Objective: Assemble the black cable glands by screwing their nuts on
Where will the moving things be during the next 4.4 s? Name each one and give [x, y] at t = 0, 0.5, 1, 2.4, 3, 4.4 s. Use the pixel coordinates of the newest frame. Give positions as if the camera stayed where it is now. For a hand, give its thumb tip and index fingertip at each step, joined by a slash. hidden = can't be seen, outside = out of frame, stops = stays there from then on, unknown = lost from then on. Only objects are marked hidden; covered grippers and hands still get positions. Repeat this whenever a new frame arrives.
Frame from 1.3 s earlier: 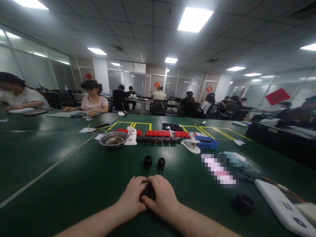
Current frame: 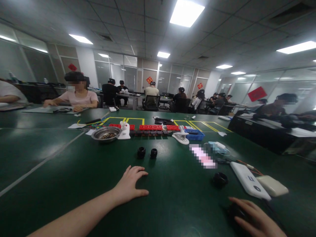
black cable gland: [202, 189] [235, 181] [233, 180] [231, 178] stops
black cable gland: [141, 152] [141, 152] [141, 152] [145, 184] [146, 190] [145, 182]
left hand: [148, 193]/[149, 175] [148, 193]/[149, 175] [148, 193]/[149, 175] [131, 164]/[138, 158] [147, 204]/[152, 185] [144, 190]/[147, 178]

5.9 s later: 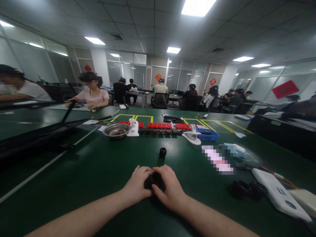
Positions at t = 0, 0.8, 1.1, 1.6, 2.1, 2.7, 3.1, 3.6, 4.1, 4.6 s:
right hand: [157, 188]/[153, 171] [155, 189]/[159, 163] [156, 186]/[157, 166] [157, 184]/[158, 167] [155, 188]/[158, 167] [155, 188]/[158, 167] [160, 186]/[155, 169] [158, 184]/[158, 166] [158, 184]/[161, 166] [158, 183]/[162, 165]

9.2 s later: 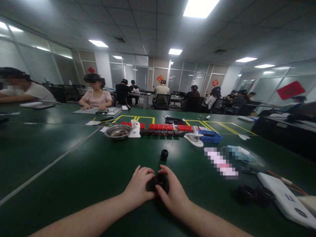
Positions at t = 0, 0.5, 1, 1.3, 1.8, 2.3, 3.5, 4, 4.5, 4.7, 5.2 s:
right hand: [162, 188]/[161, 167] [160, 186]/[163, 166] [158, 192]/[163, 165] [162, 188]/[162, 168] [160, 189]/[162, 169] [161, 187]/[163, 168] [158, 187]/[162, 168] [157, 190]/[161, 166] [158, 191]/[163, 164] [158, 189]/[162, 166] [156, 192]/[162, 165]

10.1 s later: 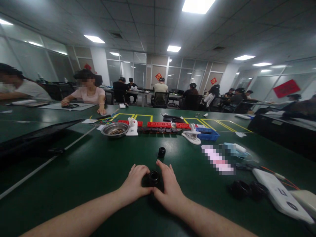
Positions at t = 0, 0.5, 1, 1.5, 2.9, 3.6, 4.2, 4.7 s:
left hand: [153, 189]/[150, 178] [153, 189]/[150, 178] [152, 189]/[150, 178] [151, 188]/[150, 178] [151, 188]/[150, 178] [151, 187]/[150, 178] [152, 193]/[156, 172] [153, 192]/[155, 174]
right hand: [158, 189]/[157, 163] [158, 186]/[156, 164] [155, 184]/[159, 164] [153, 187]/[159, 164] [156, 184]/[158, 166] [151, 188]/[156, 165] [154, 186]/[156, 168] [151, 191]/[153, 168]

